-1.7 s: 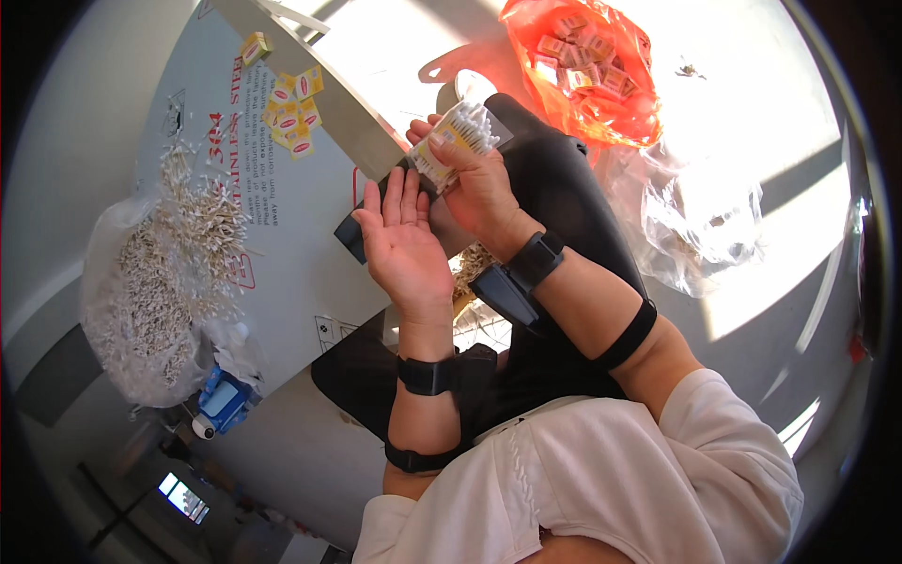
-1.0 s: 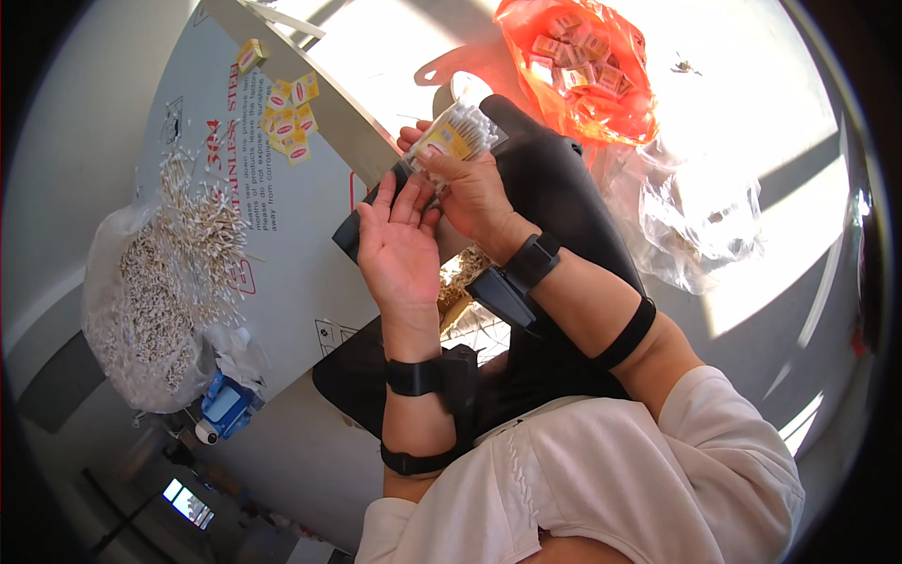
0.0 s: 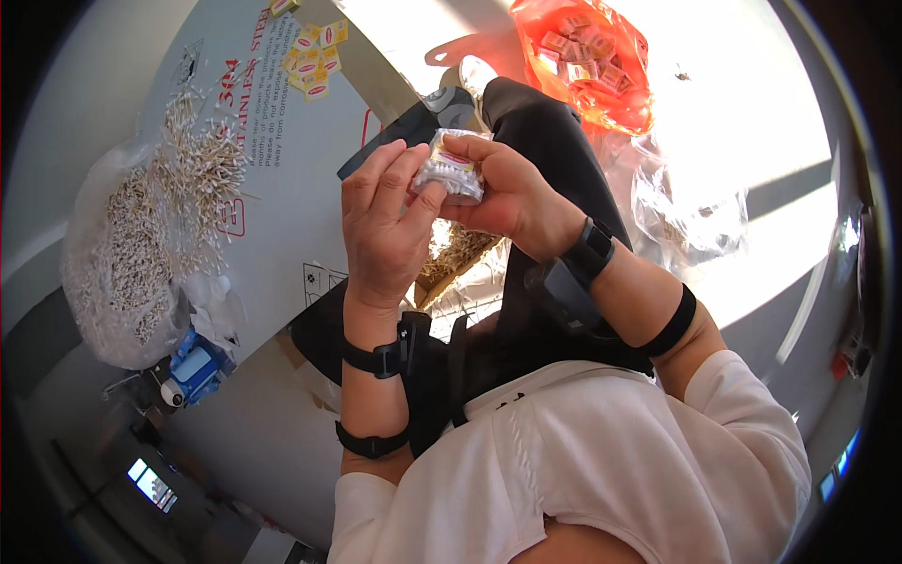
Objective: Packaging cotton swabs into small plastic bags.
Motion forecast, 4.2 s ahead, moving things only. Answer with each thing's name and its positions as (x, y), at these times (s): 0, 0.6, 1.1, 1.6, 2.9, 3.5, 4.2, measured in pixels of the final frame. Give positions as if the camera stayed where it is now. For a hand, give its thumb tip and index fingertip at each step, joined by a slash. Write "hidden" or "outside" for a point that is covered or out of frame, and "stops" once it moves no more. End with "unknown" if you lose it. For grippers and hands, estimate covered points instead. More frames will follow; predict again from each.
small bag of cotton swabs with yellow label: (452, 166) (387, 191) (380, 189) (373, 206) (369, 201) (374, 195) (382, 195)
left hand: (430, 190)/(436, 179) (384, 201)/(378, 193) (379, 197)/(370, 197) (361, 212)/(351, 219) (356, 202)/(352, 200) (355, 200)/(349, 200) (364, 196)/(355, 194)
right hand: (451, 134)/(429, 145) (408, 200)/(389, 192) (398, 191)/(395, 184) (389, 194)/(390, 187) (386, 191)/(386, 185) (391, 185)/(393, 177) (389, 175)/(392, 166)

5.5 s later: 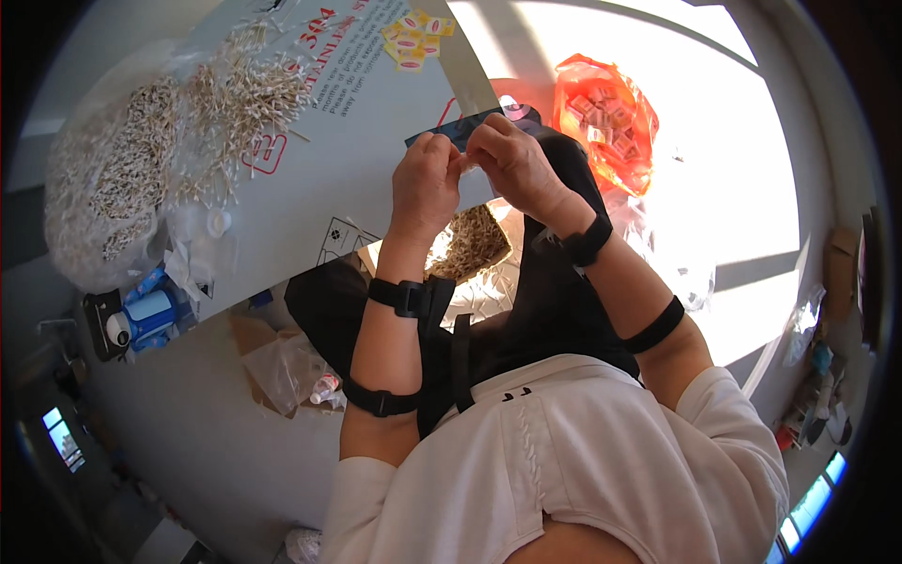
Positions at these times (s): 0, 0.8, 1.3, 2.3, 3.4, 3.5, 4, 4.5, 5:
small bag of cotton swabs with yellow label: (464, 164) (455, 167) (456, 168) (458, 166) (449, 170) (451, 171) (450, 171) (468, 189) (486, 282)
left hand: (457, 163)/(451, 156) (431, 171)/(430, 168) (434, 172)/(431, 172) (440, 163)/(436, 160) (429, 173)/(424, 170) (435, 172)/(428, 170) (435, 170)/(432, 167) (445, 205)/(443, 207) (541, 329)/(493, 250)
right hand: (470, 156)/(476, 153) (473, 159)/(477, 152) (474, 157)/(480, 154) (474, 156)/(478, 151) (466, 161)/(473, 155) (467, 161)/(474, 155) (469, 165)/(470, 154) (502, 138)/(468, 203) (488, 304)/(465, 274)

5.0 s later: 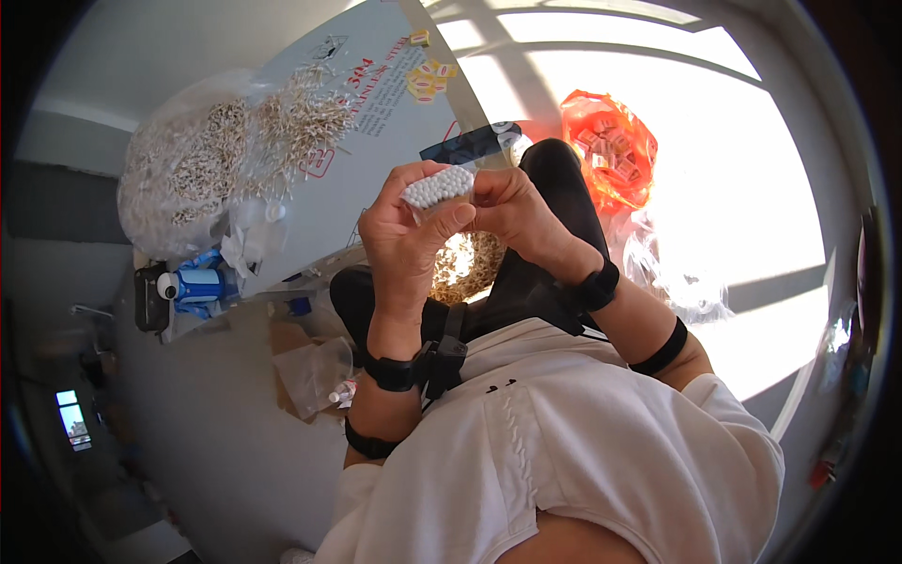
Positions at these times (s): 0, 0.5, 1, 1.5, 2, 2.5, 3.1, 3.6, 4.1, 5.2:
small bag of cotton swabs with yellow label: (438, 192) (423, 249) (405, 245) (431, 237) (443, 203) (432, 235) (431, 222) (435, 191) (433, 176) (438, 182)
left hand: (470, 211)/(440, 169) (468, 268)/(431, 229) (448, 256)/(411, 212) (456, 254)/(427, 215) (431, 233)/(411, 208) (444, 240)/(419, 213) (456, 229)/(429, 202) (453, 203)/(434, 178) (433, 186)/(425, 169) (436, 176)/(425, 178)
right hand: (446, 217)/(431, 198) (429, 252)/(411, 221) (425, 248)/(411, 217) (436, 244)/(421, 214) (449, 228)/(449, 196) (451, 237)/(443, 211) (447, 227)/(443, 202) (451, 205)/(448, 184) (445, 177)/(439, 167) (443, 175)/(447, 173)

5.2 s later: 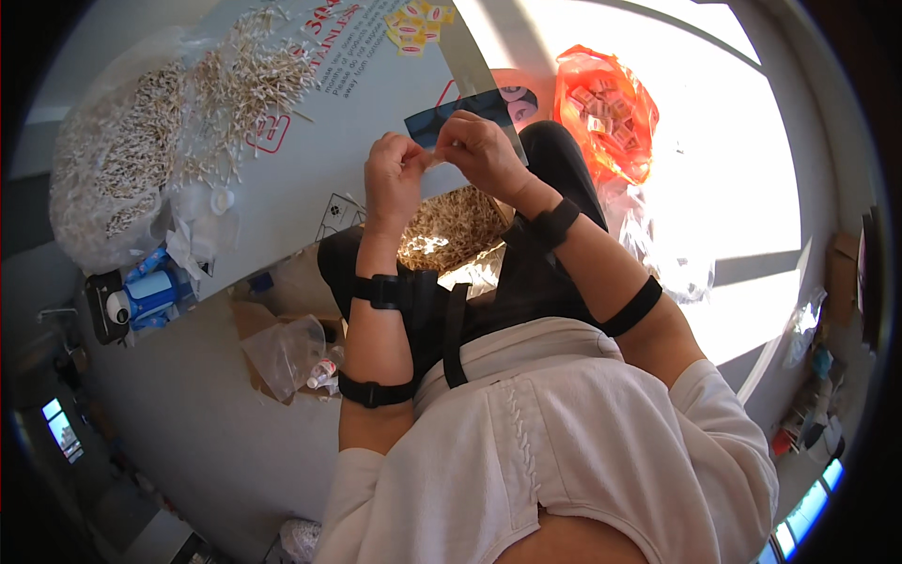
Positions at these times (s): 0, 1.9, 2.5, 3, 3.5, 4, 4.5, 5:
small bag of cotton swabs with yellow label: (431, 159) (426, 163) (445, 194) (446, 217) (443, 226) (445, 188) stops
left hand: (428, 151)/(415, 154) (422, 179)/(396, 169) (466, 213)/(445, 177) (480, 237)/(459, 205) (482, 240)/(463, 207) (473, 209)/(459, 179) (471, 208)/(462, 181) (453, 203)/(464, 183)
right hand: (438, 152)/(443, 149) (437, 173)/(447, 142) (444, 206)/(439, 180) (437, 229)/(431, 200) (428, 223)/(425, 194) (435, 182)/(440, 163) stops

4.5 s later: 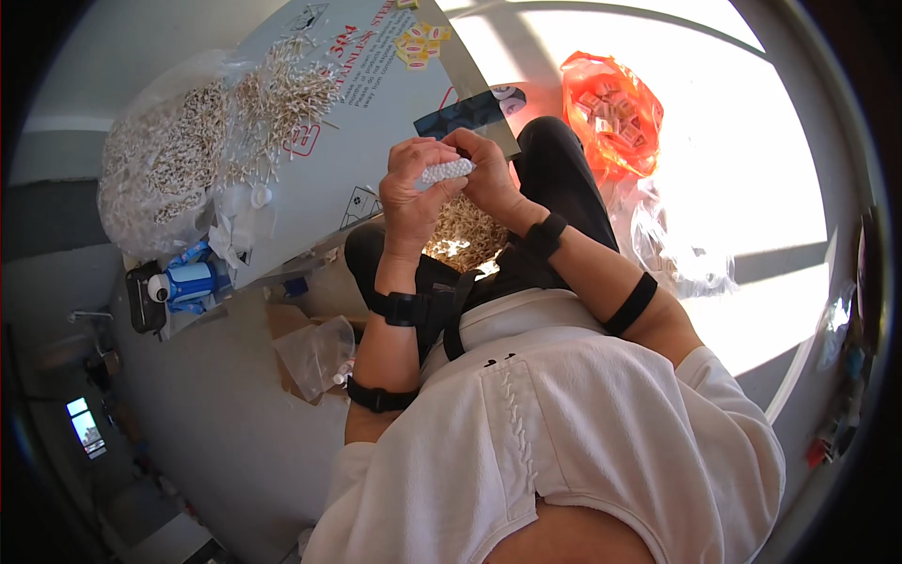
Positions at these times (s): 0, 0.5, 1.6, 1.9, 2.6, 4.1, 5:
left hand: (464, 183)/(452, 158) (444, 176)/(453, 159) (468, 179)/(456, 158) (472, 181)/(456, 155) (467, 175)/(459, 159) (449, 185)/(442, 161) (424, 180)/(415, 154)

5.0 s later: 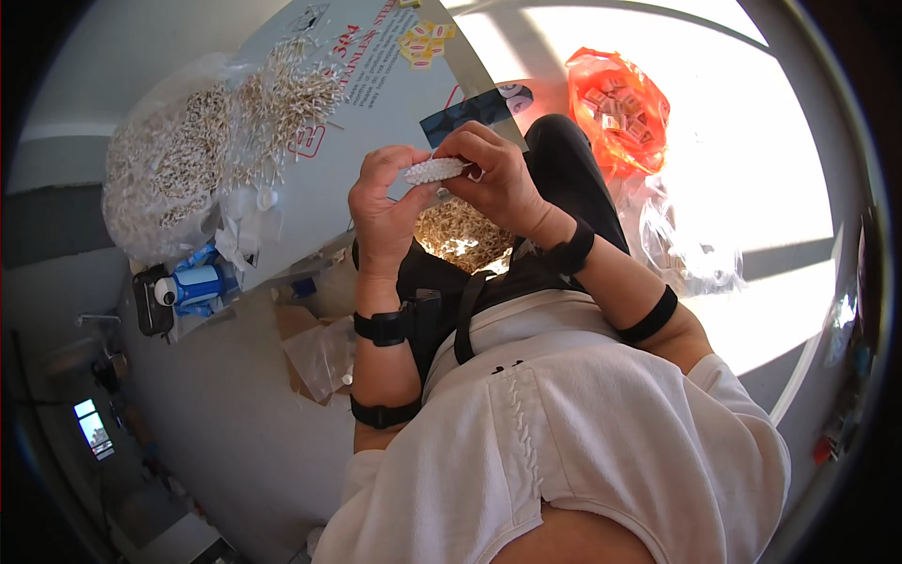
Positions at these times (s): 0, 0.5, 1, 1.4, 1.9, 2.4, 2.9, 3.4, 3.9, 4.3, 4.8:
small bag of cotton swabs with yellow label: (435, 171) (432, 175) (431, 172) (436, 169) (433, 184) (634, 84) hidden hidden hidden hidden hidden
small empty clear plastic bag: hidden hidden hidden hidden hidden hidden hidden hidden (257, 238) (259, 235) (283, 225)
left hand: (431, 182)/(421, 156) (437, 184)/(427, 161) (440, 179)/(426, 162) (429, 166)/(425, 162) (421, 177)/(425, 173) (409, 164)/(413, 165) (281, 229)/(283, 231) (277, 196)/(276, 196) (279, 238)/(280, 247) (273, 239)/(276, 244) (293, 227)/(295, 229)
right hand: (444, 184)/(442, 160) (448, 185)/(436, 160) (445, 183)/(436, 156) (444, 181)/(437, 153) (446, 179)/(452, 177) (660, 75)/(664, 76) (531, 102)/(525, 101) (449, 165)/(447, 165) (451, 162)/(450, 163) (448, 163)/(448, 163) (419, 174)/(399, 143)

